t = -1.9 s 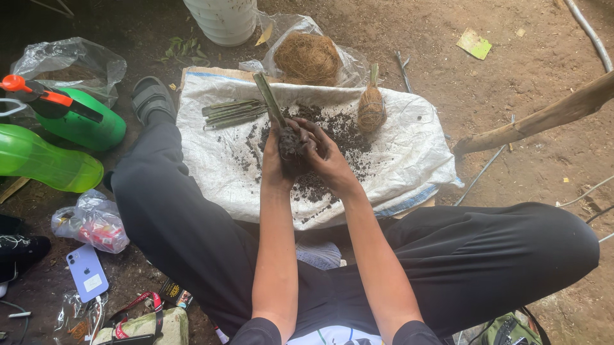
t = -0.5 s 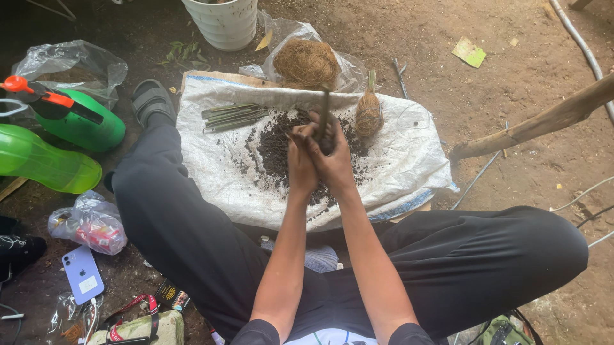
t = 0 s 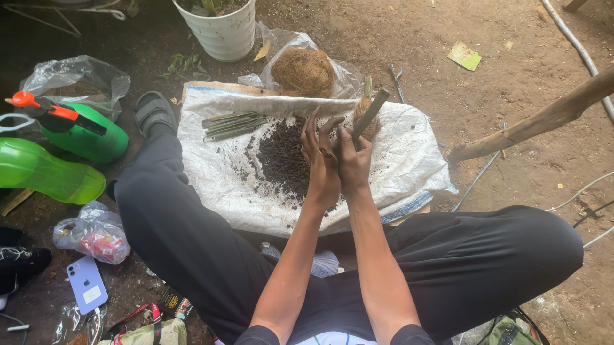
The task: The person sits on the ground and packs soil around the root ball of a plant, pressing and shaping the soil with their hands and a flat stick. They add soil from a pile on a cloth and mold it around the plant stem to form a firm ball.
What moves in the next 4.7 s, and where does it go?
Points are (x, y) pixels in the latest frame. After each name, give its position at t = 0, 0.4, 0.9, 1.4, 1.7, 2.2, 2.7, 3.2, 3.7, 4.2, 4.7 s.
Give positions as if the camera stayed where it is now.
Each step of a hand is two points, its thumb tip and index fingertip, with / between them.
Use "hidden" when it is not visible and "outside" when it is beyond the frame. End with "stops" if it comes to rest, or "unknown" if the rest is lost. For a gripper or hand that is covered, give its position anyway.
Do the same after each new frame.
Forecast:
soil ball with green plant cutting: (347, 146) (325, 150) (323, 155) (322, 151) (320, 158) (318, 155) (316, 154) (326, 151) (303, 152) (280, 154) (281, 154)
left hand: (330, 149)/(338, 118) (303, 145)/(307, 111) (330, 140)/(335, 152) (315, 139)/(325, 141) (305, 139)/(313, 133) (291, 137)/(305, 130) (292, 135)/(291, 136) (302, 130)/(318, 131) (308, 135)/(311, 136) (275, 136)/(278, 135) (277, 136)/(280, 133)
right hand: (343, 130)/(334, 140) (319, 147)/(310, 140) (356, 135)/(343, 113) (360, 129)/(330, 119) (355, 133)/(320, 123) (347, 132)/(304, 124) (308, 148)/(302, 141) (317, 140)/(313, 145) (341, 135)/(333, 118) (311, 185)/(322, 179) (336, 171)/(348, 159)

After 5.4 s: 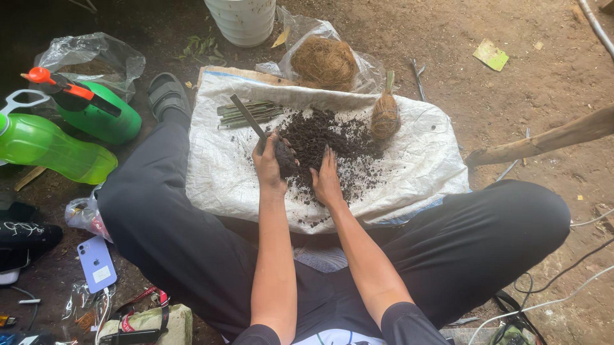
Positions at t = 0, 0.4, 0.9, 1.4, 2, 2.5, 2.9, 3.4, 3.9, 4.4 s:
soil ball with green plant cutting: (280, 152) (281, 153) (295, 149) (328, 159) (335, 162) (330, 161) (327, 162) (317, 159) (323, 145) (331, 149)
left hand: (275, 134)/(278, 133) (275, 135)/(278, 132) (290, 134)/(294, 129) (314, 137)/(335, 152) (320, 139)/(342, 148) (313, 137)/(338, 144) (312, 137)/(333, 143) (322, 139)/(320, 138) (296, 136)/(321, 121) (306, 146)/(300, 117)
right hand: (311, 167)/(329, 144) (303, 179)/(301, 159) (325, 159)/(327, 149) (378, 112)/(367, 132) (379, 116)/(355, 130) (355, 116)/(335, 123) (358, 116)/(334, 124) (351, 117)/(331, 118) (316, 135)/(317, 128) (321, 138)/(320, 126)

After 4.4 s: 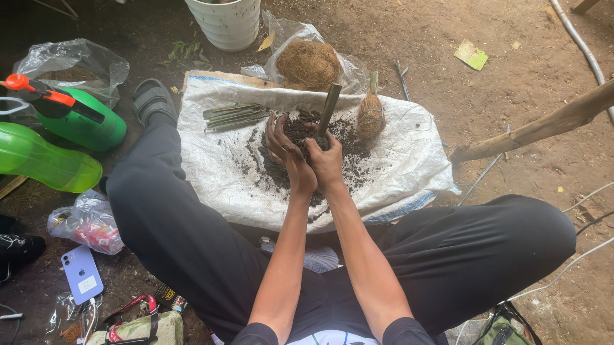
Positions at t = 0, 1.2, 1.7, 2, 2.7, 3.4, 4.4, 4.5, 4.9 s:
soil ball with green plant cutting: (316, 149) (296, 151) (322, 148) (326, 149) (312, 153) (316, 153) (297, 155) stops
left hand: (290, 146)/(284, 118) (261, 137)/(297, 143) (291, 146)/(285, 116) (305, 137)/(316, 115) (301, 136)/(321, 142) (280, 145)/(273, 118) (260, 130)/(282, 121) (257, 130)/(284, 122) (263, 131)/(288, 123)
right hand: (306, 138)/(305, 127) (306, 135)/(301, 121) (307, 130)/(311, 141) (321, 127)/(320, 135) (344, 134)/(339, 104) (305, 134)/(306, 147) (303, 146)/(293, 129) (307, 145)/(294, 129) (307, 135)/(291, 130)

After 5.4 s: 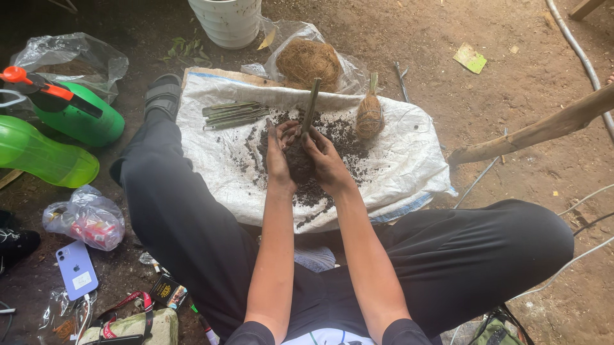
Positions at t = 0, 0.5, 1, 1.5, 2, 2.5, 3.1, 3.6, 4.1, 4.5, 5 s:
soil ball with green plant cutting: (300, 155) (299, 154) (294, 151) (293, 151) (294, 151) (289, 149) (291, 149) (303, 148) (302, 149) (327, 146) (332, 148)
left hand: (271, 127)/(294, 124) (267, 128)/(290, 126) (260, 128)/(285, 125) (261, 130)/(283, 127) (264, 128)/(287, 126) (262, 128)/(283, 125) (274, 126)/(290, 123) (309, 133)/(312, 132) (304, 129)/(307, 133) (311, 142)/(308, 109) (326, 133)/(311, 107)
right hand: (306, 137)/(295, 128) (294, 150)/(295, 130) (291, 157)/(291, 131) (293, 160)/(293, 131) (301, 142)/(293, 131) (299, 150)/(293, 129) (311, 141)/(291, 130) (316, 133)/(323, 117) (319, 130)/(316, 118) (322, 128)/(317, 132) (331, 131)/(321, 132)

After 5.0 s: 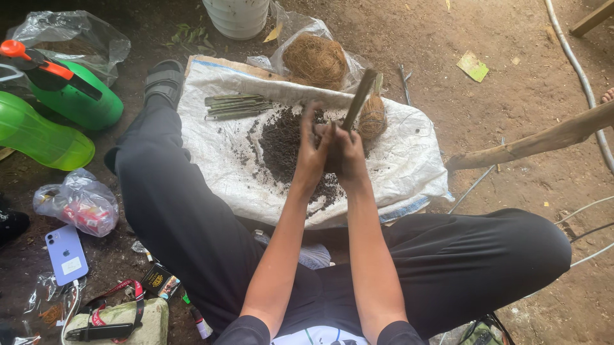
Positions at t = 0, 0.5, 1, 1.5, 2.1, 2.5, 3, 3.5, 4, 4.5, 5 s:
soil ball with green plant cutting: (336, 147) (333, 151) (348, 163) (358, 181) (357, 182) (357, 184) (356, 184) (354, 184) (343, 171) (327, 160) (325, 156)
left hand: (332, 131)/(318, 104) (345, 135)/(345, 138) (363, 153)/(360, 154) (373, 172)/(368, 173) (371, 171)/(366, 172) (372, 172)/(368, 173) (369, 172)/(364, 173) (367, 172)/(366, 173) (351, 155)/(352, 158) (336, 144)/(337, 146) (315, 131)/(324, 127)
right hand: (336, 129)/(325, 130) (397, 114)/(407, 89) (498, 312)/(501, 307) (398, 334)/outside (403, 337)/outside (401, 335)/outside (385, 333)/(409, 330) (384, 329)/(397, 326) (553, 296)/(570, 285) (384, 94)/(388, 78) (348, 127)/(332, 122)

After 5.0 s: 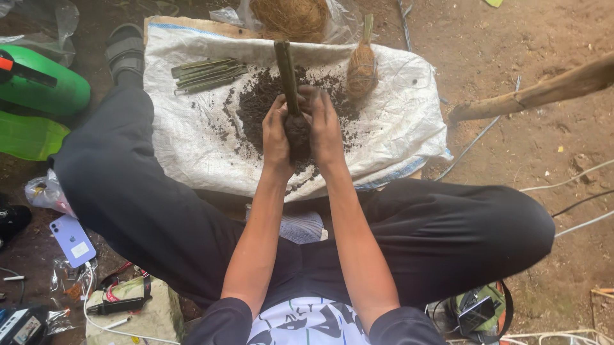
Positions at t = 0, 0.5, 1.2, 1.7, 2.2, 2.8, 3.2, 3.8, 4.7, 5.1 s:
soil ball with green plant cutting: (297, 130) (283, 131) (239, 121) (235, 123) (225, 126) (226, 125) (236, 123) (234, 123) (237, 122) (240, 122)
left hand: (283, 103)/(294, 96) (271, 109)/(282, 99) (205, 100)/(234, 103) (198, 103)/(230, 105) (188, 108)/(220, 110) (193, 108)/(222, 107) (205, 106)/(231, 105) (206, 106)/(232, 105) (208, 106)/(232, 105) (211, 105)/(235, 103)
right hand: (319, 95)/(303, 89) (288, 110)/(280, 99) (305, 126)/(319, 121) (288, 148)/(295, 139) (280, 140)/(283, 127) (317, 103)/(317, 99) (282, 148)/(282, 132) (301, 118)/(301, 117) (294, 135)/(300, 135) (320, 133)/(341, 128)

